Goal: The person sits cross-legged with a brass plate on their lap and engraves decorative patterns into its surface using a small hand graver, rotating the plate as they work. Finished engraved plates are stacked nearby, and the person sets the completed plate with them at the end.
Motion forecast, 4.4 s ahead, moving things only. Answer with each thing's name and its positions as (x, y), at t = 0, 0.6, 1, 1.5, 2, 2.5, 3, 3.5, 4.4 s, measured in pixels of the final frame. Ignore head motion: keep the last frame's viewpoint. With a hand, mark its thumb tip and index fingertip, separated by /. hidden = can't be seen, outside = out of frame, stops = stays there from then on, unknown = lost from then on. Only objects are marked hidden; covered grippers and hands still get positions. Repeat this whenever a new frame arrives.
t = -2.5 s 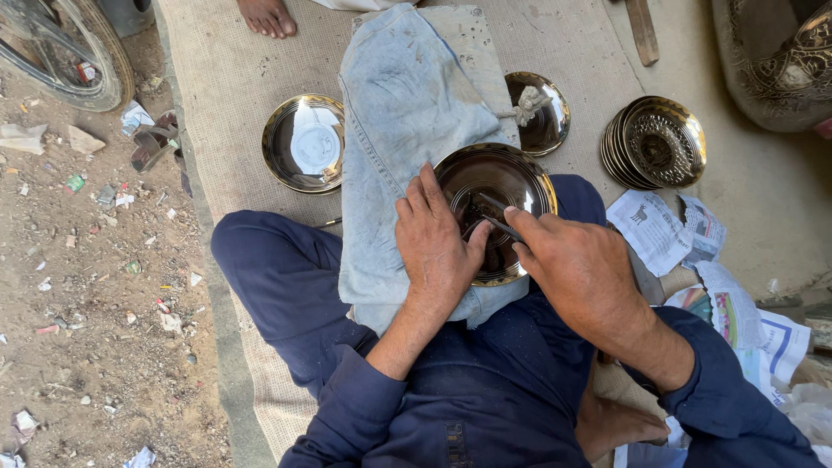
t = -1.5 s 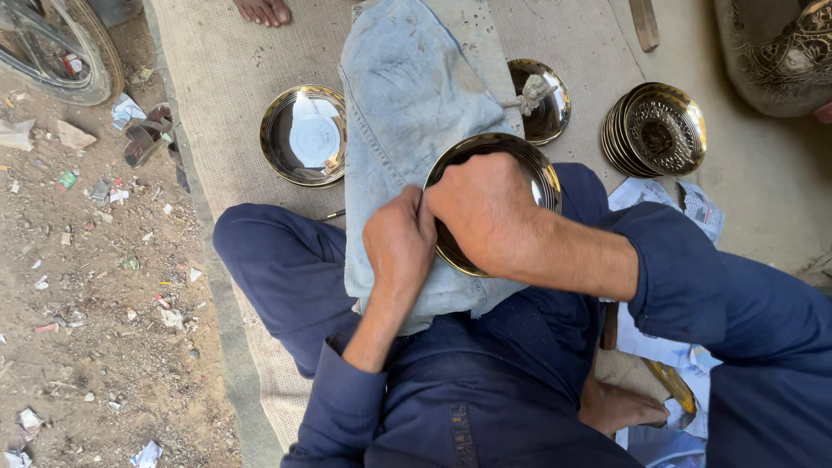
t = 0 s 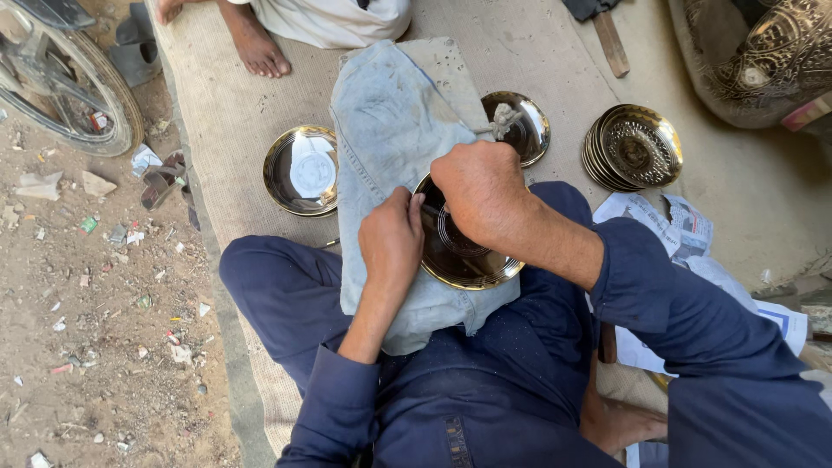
dark brass plate with gold rim: (469, 229) (467, 229) (470, 225) (472, 223) (552, 146) (507, 126) stops
dark brass plate with gold rim: (306, 170) (306, 170) (306, 170) (306, 170) (306, 170) (306, 170) (304, 171) (295, 171) (480, 215)
metal divider engraving tool: hidden hidden (487, 209) (557, 208) (612, 164) (591, 170) (582, 182) (575, 190) (501, 220)
left hand: (419, 197)/(405, 212) (415, 219)/(404, 235) (426, 254)/(415, 281) (436, 255)/(416, 276) (428, 254)/(419, 261) (344, 227)/(348, 248) (289, 194)/(278, 208) (226, 205)/(241, 217) (479, 233)/(414, 178)
right hand: (453, 201)/(457, 187) (456, 198)/(462, 182) (484, 195)/(507, 183) (521, 230)/(542, 227) (588, 169)/(596, 172) (577, 177)/(580, 179) (572, 187)/(571, 183) (559, 189)/(561, 188) (507, 244)/(505, 212)

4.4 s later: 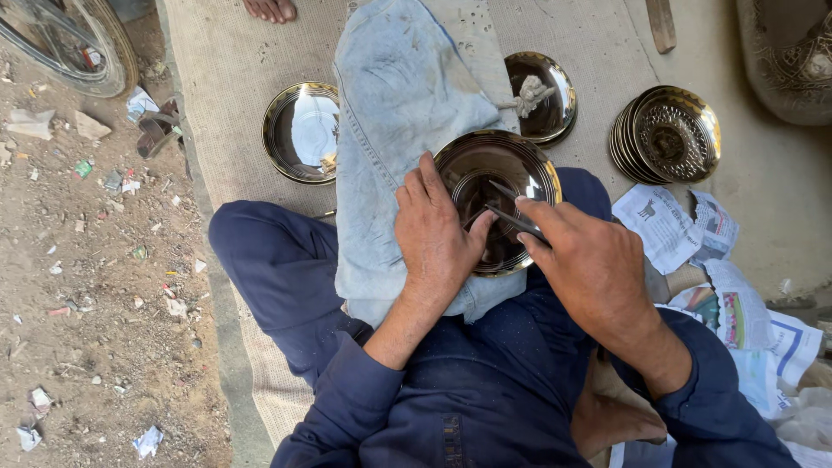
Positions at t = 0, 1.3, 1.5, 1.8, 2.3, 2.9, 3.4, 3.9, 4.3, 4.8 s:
dark brass plate with gold rim: (493, 202) (488, 203) (480, 202) (476, 205) (476, 209) (476, 210) (478, 208) (480, 206) (480, 208) (491, 204)
metal divider engraving tool: (516, 212) hidden hidden hidden hidden hidden hidden (501, 191) (512, 220) (559, 218)
left hand: (490, 221)/(423, 153) (433, 164)/(416, 181) (417, 191)/(403, 210) (423, 217)/(407, 233) (424, 229)/(410, 248) (426, 203)/(405, 217) (427, 209)/(403, 219) (429, 240)/(413, 268) (434, 241)/(415, 266) (454, 248)/(436, 230)
right hand: (520, 239)/(522, 203) (480, 238)/(481, 230) (459, 208)/(463, 207) (456, 192)/(460, 182) (456, 190)/(471, 170) (459, 184)/(471, 166) (464, 184)/(478, 162) (497, 175)/(518, 163) (525, 207)/(539, 205) (536, 231)/(533, 233)

